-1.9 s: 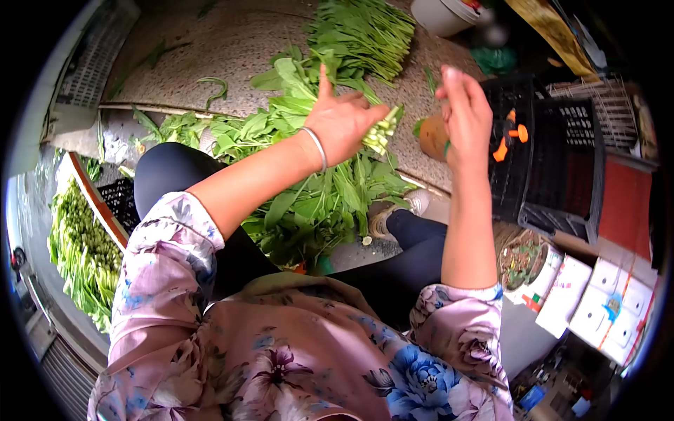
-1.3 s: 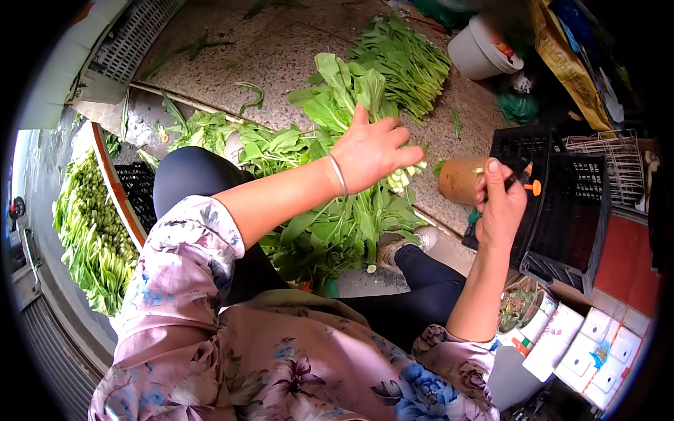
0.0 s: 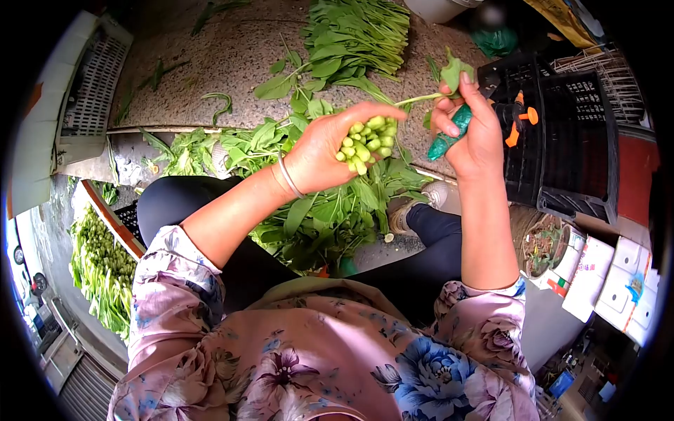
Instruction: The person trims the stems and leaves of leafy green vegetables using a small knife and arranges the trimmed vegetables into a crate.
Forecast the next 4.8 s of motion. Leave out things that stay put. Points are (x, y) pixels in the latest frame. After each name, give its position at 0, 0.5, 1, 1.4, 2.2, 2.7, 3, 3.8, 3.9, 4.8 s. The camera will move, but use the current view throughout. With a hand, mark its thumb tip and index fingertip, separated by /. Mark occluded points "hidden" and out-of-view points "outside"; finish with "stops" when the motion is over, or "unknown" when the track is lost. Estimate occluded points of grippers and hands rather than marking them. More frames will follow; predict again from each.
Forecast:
small knife with green handle: (455, 124) (439, 139) (463, 107) (421, 49) (420, 124) (399, 152) (361, 194) hidden hidden (382, 108)
large bunch of leafy greens: (356, 142) (306, 95) (338, 102) (371, 126) (200, 113) (58, 293) (76, 275) hidden hidden hidden
left hand: (383, 158)/(403, 117) (262, 46)/(266, 46) (356, 83)/(344, 65) (391, 136)/(391, 113) (261, 118)/(268, 98) (58, 262)/(55, 250) (88, 251)/(76, 249) (78, 225)/(66, 208) (123, 258)/(101, 215) (209, 304)/(162, 260)
right hand: (470, 77)/(456, 77) (430, 144)/(435, 122) (448, 99)/(435, 94) (411, 54)/(420, 37) (412, 76)/(401, 77) (392, 147)/(388, 152) (348, 163)/(350, 165) (335, 186)/(341, 182) (339, 183)/(345, 179) (384, 113)/(389, 104)

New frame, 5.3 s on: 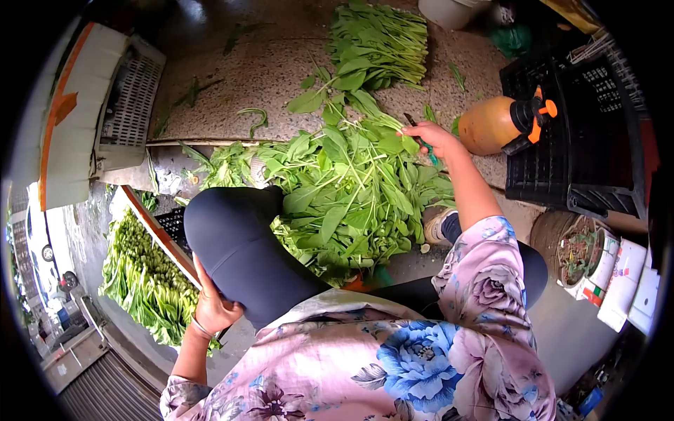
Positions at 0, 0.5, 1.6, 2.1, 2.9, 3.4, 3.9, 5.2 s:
small knife with green handle: (420, 138) (421, 140) (397, 99) (385, 123) (422, 111) (464, 128) (436, 136) (406, 135)
bunch of leafy greens: (379, 118) (325, 139) (355, 102) (335, 113) (350, 146) (379, 133) (347, 153) (333, 134)
left hand: (235, 300)/(191, 255) (224, 232)/(228, 191) (370, 89)/(383, 102) (363, 105)/(375, 131) (383, 107)/(387, 121) (311, 79)/(301, 72) (391, 171)/(385, 173) (366, 128)/(363, 123)
right hand: (403, 129)/(401, 136) (394, 162)/(395, 150) (398, 99)/(387, 84) (384, 125)/(377, 97) (394, 109)/(389, 109) (453, 101)/(443, 98) (416, 124)/(409, 123) (382, 125)/(387, 117)

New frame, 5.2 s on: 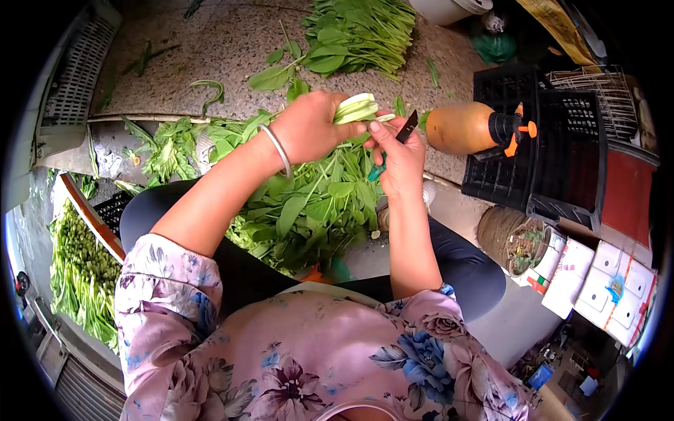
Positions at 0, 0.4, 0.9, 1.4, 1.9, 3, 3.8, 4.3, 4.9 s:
small knife with green handle: (398, 139) (386, 159) (371, 143) (396, 73) (411, 80) (430, 55) (458, 117) (451, 123) (481, 122)
bunch of leafy greens: (326, 132) (305, 140) (279, 134) (285, 107) (295, 117) (296, 117) (338, 117) (347, 101) (342, 103)
leafy green stalks: hidden hidden hidden hidden hidden (389, 14) (382, 124) (379, 124) (382, 107)
left hand: (361, 128)/(355, 119) (351, 135)/(350, 132) (316, 128)/(318, 127) (316, 98)/(315, 100) (322, 105)/(323, 104) (332, 101)/(337, 101) (388, 153)/(372, 103) (400, 129)/(384, 104) (384, 125)/(378, 101)
right hand: (375, 124)/(378, 115) (399, 131)/(375, 114) (370, 99)/(362, 96) (404, 44)/(402, 51) (413, 51)/(405, 54) (430, 30)/(432, 34) (432, 102)/(439, 93) (421, 107)/(429, 100) (457, 115)/(461, 117)

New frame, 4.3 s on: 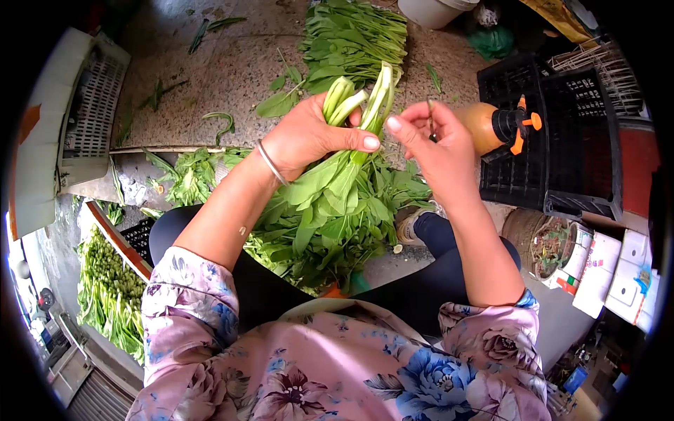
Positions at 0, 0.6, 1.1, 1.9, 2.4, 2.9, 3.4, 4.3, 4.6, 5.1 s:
small knife with green handle: (432, 128) (463, 122) (403, 109) (426, 128) (440, 129) (427, 118) (404, 135) (417, 136) (392, 153) (396, 58)
bunch of leafy greens: (324, 124) (323, 127) (321, 132) (334, 138) (330, 140) (324, 141) (315, 133) (320, 153) (325, 176) (303, 149)
leafy green stalks: (358, 142) (362, 125) (358, 126) (364, 152) (358, 156) (350, 155) (339, 151) (348, 179) (336, 178) hidden
left hand: (377, 143)/(361, 121) (366, 142)/(357, 119) (360, 144)/(352, 124) (365, 154)/(364, 130) (370, 143)/(371, 122) (363, 140)/(362, 127) (354, 125)/(352, 112) (356, 146)/(351, 147) (369, 184)/(367, 161) (350, 151)/(340, 145)
right hand: (396, 118)/(408, 110) (435, 119)/(441, 121) (401, 114)/(396, 89) (427, 119)/(401, 100) (408, 119)/(407, 111) (401, 122)/(408, 112) (364, 140)/(374, 137) (380, 137)/(376, 134) (360, 153)/(361, 154) (393, 63)/(395, 58)

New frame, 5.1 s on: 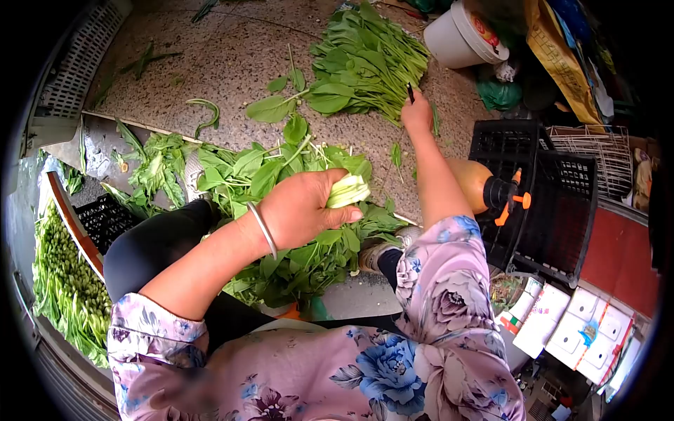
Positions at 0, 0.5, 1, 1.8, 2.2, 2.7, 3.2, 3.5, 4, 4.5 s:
small knife with green handle: (411, 95) (412, 129) (456, 148) (424, 224) (441, 221) (446, 226) (450, 235) (423, 238) (427, 239) (440, 243)
bunch of leafy greens: (311, 198) (312, 202) (324, 215) (330, 174) (336, 233) (346, 214) (342, 211) (343, 214) (340, 215) (336, 213)
leafy green stalks: (384, 65) (384, 78) (409, 98) (352, 224) (357, 257) (369, 240) (361, 233) (361, 232) (357, 236) (358, 239)
left hand: (364, 218)/(350, 202) (356, 217)/(344, 195) (359, 239)/(355, 218) (357, 201)/(363, 183) (395, 259)/(380, 233) (401, 225)/(396, 209) (388, 228)/(384, 206) (392, 230)/(389, 204) (391, 231)/(389, 203) (394, 229)/(383, 206)
right hand: (407, 100)/(409, 93) (401, 102)/(404, 103) (447, 126)/(440, 126) (396, 226)/(397, 221) (418, 212)/(408, 207) (468, 206)/(434, 181) (461, 201)/(439, 180) (426, 223)/(414, 184) (430, 218)/(420, 182) (466, 192)/(463, 166)

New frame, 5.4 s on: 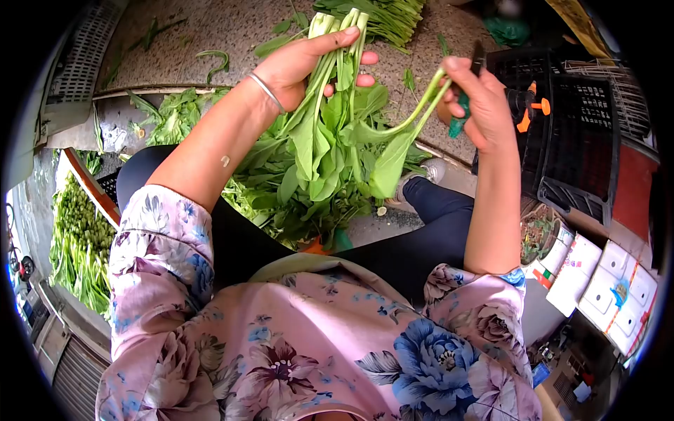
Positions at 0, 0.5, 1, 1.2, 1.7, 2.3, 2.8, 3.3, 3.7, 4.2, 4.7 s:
small knife with green handle: (468, 86) (411, 89) (415, 87) (414, 78) (440, 69) (447, 81) (423, 88) (432, 85) (444, 80) (425, 73) hidden
bunch of leafy greens: (318, 89) (325, 103) (325, 101) (325, 100) (320, 92) (302, 73) (349, 127) (347, 76) (365, 98) (329, 130) (281, 95)
leafy green stalks: (345, 95) (360, 118) (364, 119) (369, 123) (381, 103) (392, 113) (358, 141) hidden hidden hidden hidden
left hand: (353, 33)/(362, 40) (379, 66)/(381, 72) (385, 87)/(375, 83) (385, 93)/(371, 90) (357, 91)/(359, 76) (350, 66)/(334, 53) (395, 96)/(396, 94) (370, 46)/(369, 41) (391, 97)/(386, 86) (357, 137)/(372, 117) (318, 107)/(332, 94)
right hand: (450, 61)/(444, 70) (388, 59)/(385, 66) (395, 56)/(390, 62) (390, 63)/(387, 69) (419, 52)/(418, 62) (427, 69)/(427, 75) (398, 78)/(388, 69) (409, 79)/(398, 75) (422, 69)/(408, 64) (412, 68)/(406, 62) (402, 41)/(406, 37)

